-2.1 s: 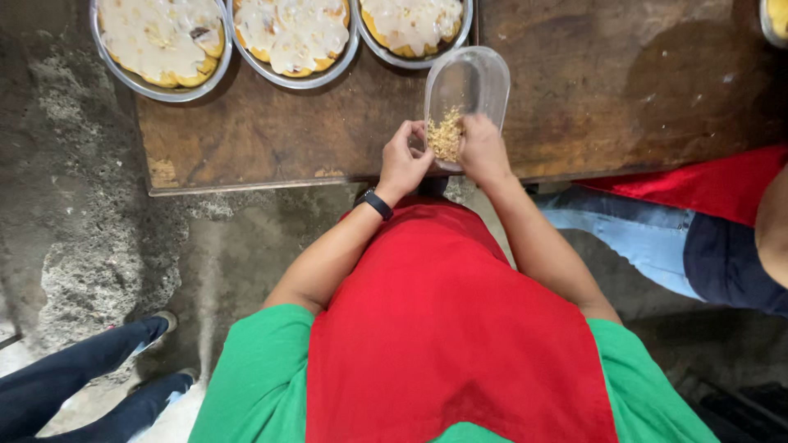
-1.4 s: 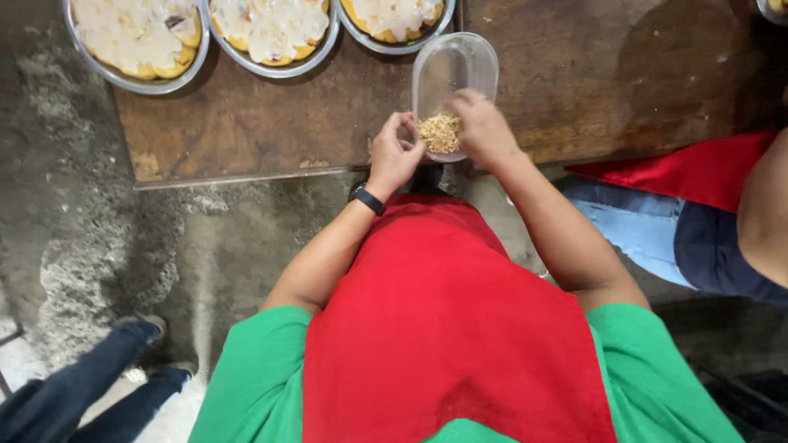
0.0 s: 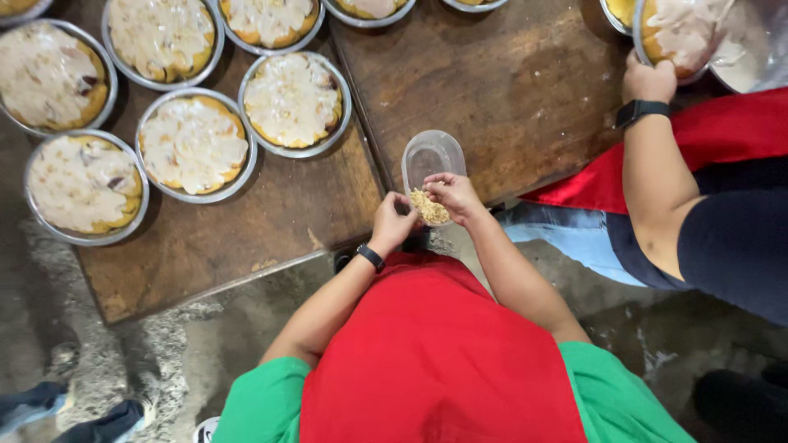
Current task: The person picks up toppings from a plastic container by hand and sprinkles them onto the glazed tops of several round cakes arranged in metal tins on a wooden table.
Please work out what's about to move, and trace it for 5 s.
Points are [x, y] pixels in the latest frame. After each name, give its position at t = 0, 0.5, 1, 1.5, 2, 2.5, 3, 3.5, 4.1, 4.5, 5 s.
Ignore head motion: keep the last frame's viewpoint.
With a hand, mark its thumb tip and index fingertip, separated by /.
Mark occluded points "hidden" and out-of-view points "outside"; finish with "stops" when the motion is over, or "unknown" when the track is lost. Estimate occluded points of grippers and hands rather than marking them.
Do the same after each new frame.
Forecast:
glazed cake in round metal tin: [683, 27] [683, 27] [683, 27] [465, 69] [444, 86] [393, 162] [362, 185] [355, 178] [340, 174] [346, 179] [353, 186]
left hand: [415, 210]/[405, 204] [373, 189]/[375, 186] [406, 141]/[403, 134] [433, 112]/[425, 103] [417, 119]/[404, 112] [373, 190]/[361, 182] [351, 199]/[340, 193] [345, 199]/[334, 192] [338, 198]/[325, 193] [341, 202]/[329, 196] [347, 203]/[337, 197]
right hand: [428, 186]/[427, 182] [436, 184]/[433, 182] [455, 177]/[452, 173] [485, 117]/[482, 113] [448, 76]/[443, 69] [406, 103]/[395, 99] [374, 157]/[367, 151] [381, 109]/[373, 112] [475, 140]/[470, 136] [461, 165]/[459, 157] [464, 139]/[462, 132]

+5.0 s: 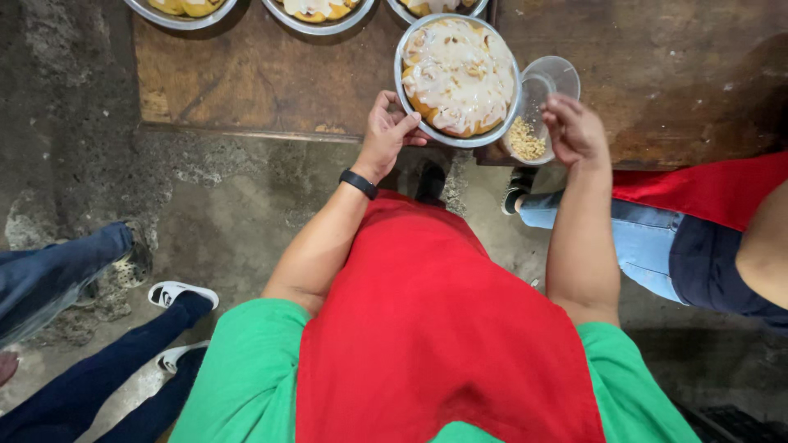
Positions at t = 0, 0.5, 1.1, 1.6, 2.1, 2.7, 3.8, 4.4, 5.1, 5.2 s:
glazed cake in round metal tin: [458, 80] [458, 69] [460, 81] [455, 93] [456, 91] [456, 82] [436, 91] [434, 102] [288, 77] [262, 63]
left hand: [416, 112]/[405, 103] [414, 116]/[402, 105] [416, 126]/[406, 111] [421, 129]/[407, 118] [419, 125]/[405, 114] [413, 126]/[401, 111] [395, 130]/[382, 116] [389, 144]/[380, 131] [264, 141]/[251, 131] [244, 132]/[230, 122]
right hand: [552, 102]/[550, 96] [515, 62]/[511, 52] [475, 18]/[470, 8] [461, 79]/[451, 74] [484, 91]/[475, 81] [469, 55]/[454, 46] [547, 90]/[547, 83] [482, 49]/[474, 42] [291, 0]/outside outside/[231, 1]

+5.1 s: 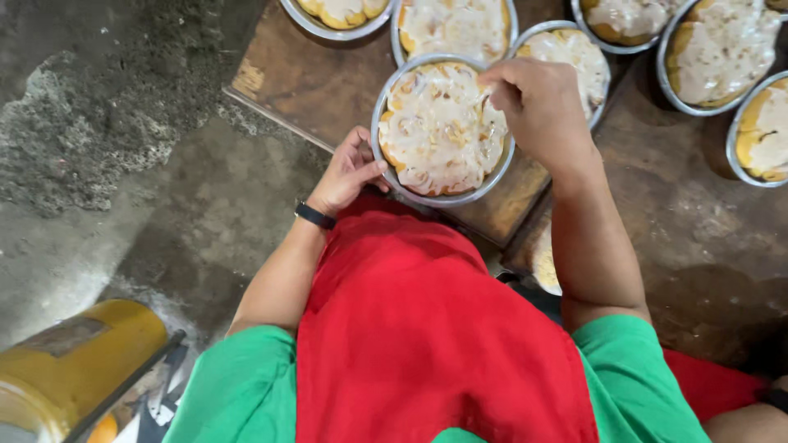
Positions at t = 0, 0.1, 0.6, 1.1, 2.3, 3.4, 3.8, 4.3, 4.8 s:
glazed cake in round metal tin: [443, 129] [432, 109] [397, 66] [332, 21] [484, 23] stops
glazed cake in round metal tin: [453, 25] [453, 25] [453, 25] [478, 50] [733, 188] [781, 140] stops
left hand: [384, 161]/[375, 144] [372, 145]/[363, 129] [338, 101]/[331, 84] [286, 75]/[270, 56] [442, 109]/[431, 80] [432, 147]/[416, 94] [457, 142]/[439, 95] [447, 179]/[462, 133] [443, 167]/[459, 124]
right hand: [499, 87]/[486, 75] [468, 71]/[453, 64] [451, 68]/[444, 54] [483, 107]/[488, 107] [701, 252]/[704, 247] outside [729, 198]/[739, 192] [570, 252]/[576, 248] [567, 246]/[567, 239]

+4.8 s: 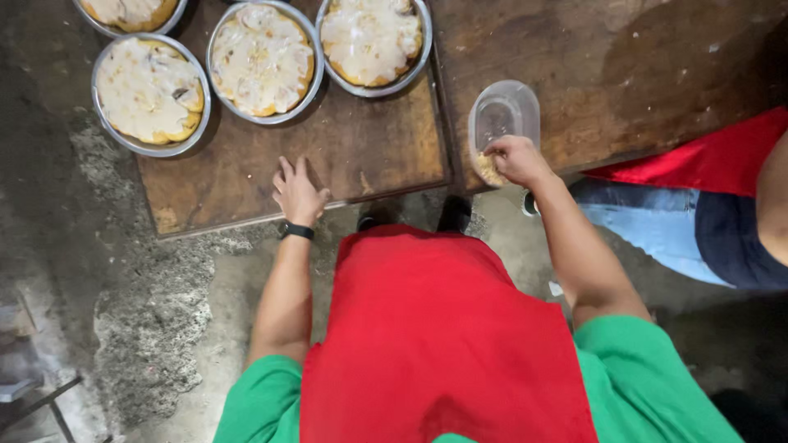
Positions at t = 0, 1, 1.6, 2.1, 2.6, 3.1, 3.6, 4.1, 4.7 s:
clear plastic container of chopped nuts: [504, 130] [501, 136] [492, 135] [485, 130] [486, 120] [473, 123] [511, 140] stops
left hand: [326, 194]/[301, 157] [457, 162]/[456, 147] [458, 165]/[455, 152] [448, 160]/[447, 136] [447, 158]/[445, 130] [449, 150]/[445, 116] [444, 154]/[426, 126] [412, 184]/[390, 171] [406, 161]/[395, 144]
right hand: [492, 154]/[487, 148] [497, 135]/[491, 120] [498, 126]/[494, 117] [484, 128]/[488, 108] [454, 140]/[452, 130] [447, 146]/[454, 136] [467, 161]/[465, 152] [497, 142]/[496, 135] [503, 126]/[499, 127]

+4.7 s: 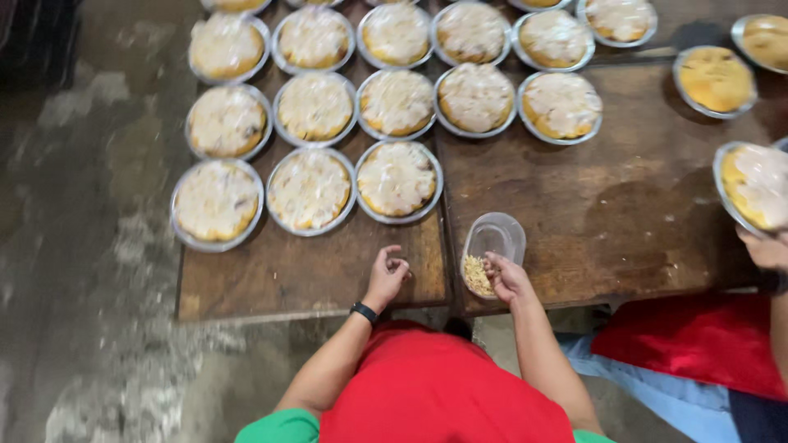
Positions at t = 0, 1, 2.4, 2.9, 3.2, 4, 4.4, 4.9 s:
glazed yellow cake in round metal tin: [756, 187] [756, 187] [468, 205] [422, 198] [425, 201] [426, 198] [416, 201] [426, 199]
left hand: [406, 264]/[399, 250] [435, 243]/[436, 236] [442, 227]/[435, 224] [409, 228]/[400, 226] stops
right hand: [487, 249]/[483, 249] [463, 267]/[461, 266] [476, 188]/[468, 186] [431, 181]/[424, 181] [438, 163]/[432, 158] [428, 151]/[426, 154] [420, 185]/[410, 188] [473, 137]/[465, 138]

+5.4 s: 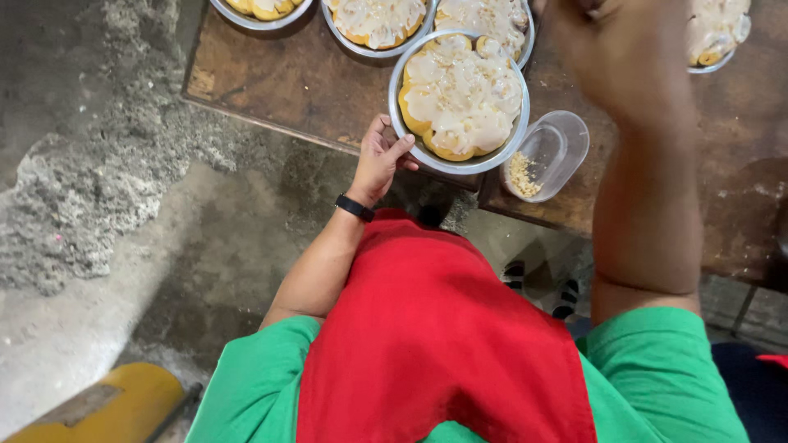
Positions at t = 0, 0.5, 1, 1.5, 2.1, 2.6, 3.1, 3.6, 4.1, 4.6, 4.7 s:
glazed yellow cake in round metal tin: [459, 101] [460, 101] [468, 108] [468, 107] [445, 112] [440, 103] [449, 111] [457, 112] [483, 107] [486, 124] [490, 123]
left hand: [410, 135]/[401, 127] [424, 144]/[412, 138] [430, 145]/[419, 138] [423, 138]/[414, 130] [413, 140]/[405, 131] [402, 131]/[392, 125] [406, 136]/[399, 127] [415, 140]/[407, 129] [440, 142]/[430, 132] [447, 148]/[437, 139] [448, 147]/[438, 138]
right hand: [551, 8]/[553, 23] [536, 157]/[535, 144] [530, 165]/[529, 160] [517, 117]/[515, 108] [452, 86]/[449, 77] [485, 93]/[480, 85] [487, 71]/[479, 65] [502, 87]/[493, 74] [540, 187]/[544, 175] [525, 189]/[527, 181] [525, 189]/[527, 183]

